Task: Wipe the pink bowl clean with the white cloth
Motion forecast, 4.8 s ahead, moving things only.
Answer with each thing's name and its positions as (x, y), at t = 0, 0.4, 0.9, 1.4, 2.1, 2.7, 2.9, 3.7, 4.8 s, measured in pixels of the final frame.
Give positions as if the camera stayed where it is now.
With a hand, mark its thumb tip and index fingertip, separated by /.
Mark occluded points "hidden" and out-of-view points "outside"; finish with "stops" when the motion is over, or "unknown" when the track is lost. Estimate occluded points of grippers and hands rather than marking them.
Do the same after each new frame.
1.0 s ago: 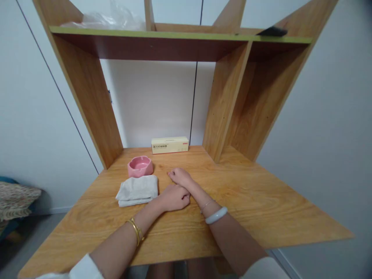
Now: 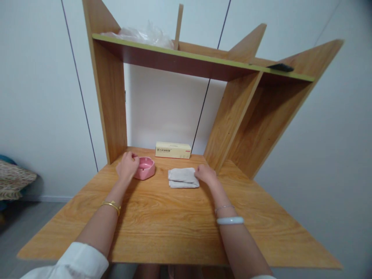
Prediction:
pink hexagonal bowl: (145, 167) (144, 168) (160, 174) (170, 178) (173, 171) (178, 165) (175, 165) (178, 165) (174, 166)
white cloth: (184, 178) (185, 177) (179, 171) (178, 171) (183, 170) (183, 176) (180, 176) stops
left hand: (135, 157)/(135, 157) (136, 163)/(135, 165) (154, 164)/(155, 162) (168, 169)/(170, 165) (170, 173)/(165, 158) (178, 176)/(167, 156) (174, 174)/(166, 157) stops
right hand: (195, 173)/(194, 174) (177, 176)/(180, 176) (175, 167)/(175, 167) (174, 176)/(175, 172) (179, 171)/(186, 161) (184, 168)/(181, 168) (181, 168)/(183, 166) stops

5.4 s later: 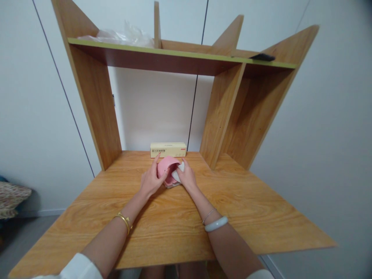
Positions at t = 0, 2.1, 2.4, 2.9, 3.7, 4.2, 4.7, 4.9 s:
left hand: (167, 171)/(159, 155) (170, 172)/(158, 155) (168, 172)/(162, 160) (167, 177)/(161, 164) (168, 173)/(162, 161) (168, 176)/(165, 162) (174, 176)/(163, 157) (169, 173)/(161, 158)

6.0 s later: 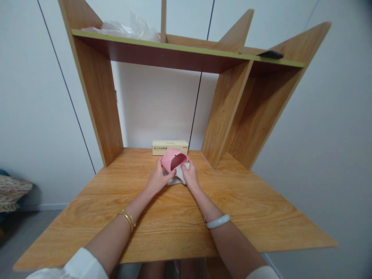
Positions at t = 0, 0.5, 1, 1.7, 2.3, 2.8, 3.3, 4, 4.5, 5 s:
pink hexagonal bowl: (175, 161) (164, 163) (162, 157) (200, 169) stops
white cloth: (178, 174) (176, 175) (171, 182) stops
left hand: (175, 171)/(165, 158) (162, 163)/(161, 168) (159, 159)/(158, 164) (167, 168)/(167, 175) (161, 168)/(161, 176) (163, 175)/(163, 181) stops
right hand: (182, 163)/(184, 158) (177, 163)/(184, 154) (172, 156)/(176, 150) (210, 171)/(206, 178) (176, 163)/(173, 161) (172, 170)/(168, 170) (171, 167)/(167, 172) stops

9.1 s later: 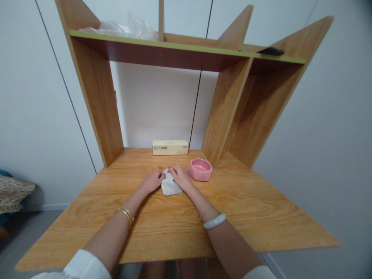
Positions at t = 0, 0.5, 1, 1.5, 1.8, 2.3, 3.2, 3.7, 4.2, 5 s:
right hand: (169, 169)/(168, 173) (169, 169)/(167, 173) (171, 166)/(168, 170) (180, 160)/(178, 167) (181, 159)/(180, 166) (181, 159)/(180, 165) (180, 159)/(178, 164) (180, 158)/(176, 164) (180, 157)/(176, 164) (182, 155)/(176, 164)

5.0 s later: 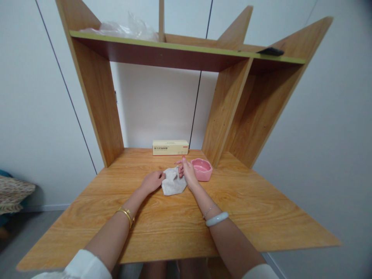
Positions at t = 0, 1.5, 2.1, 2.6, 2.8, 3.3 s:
white cloth: (173, 181) (179, 177) (200, 194) (209, 194) (205, 194) (189, 188)
left hand: (165, 175)/(164, 182) (158, 167)/(159, 174) (180, 174)/(181, 178) (207, 207)/(209, 200) (200, 192)/(203, 188) (168, 173)/(170, 172)
right hand: (183, 155)/(177, 164) (186, 168)/(185, 164) (229, 187)/(235, 184) (237, 191)/(239, 175) (217, 177)/(221, 160) (171, 184)/(171, 171)

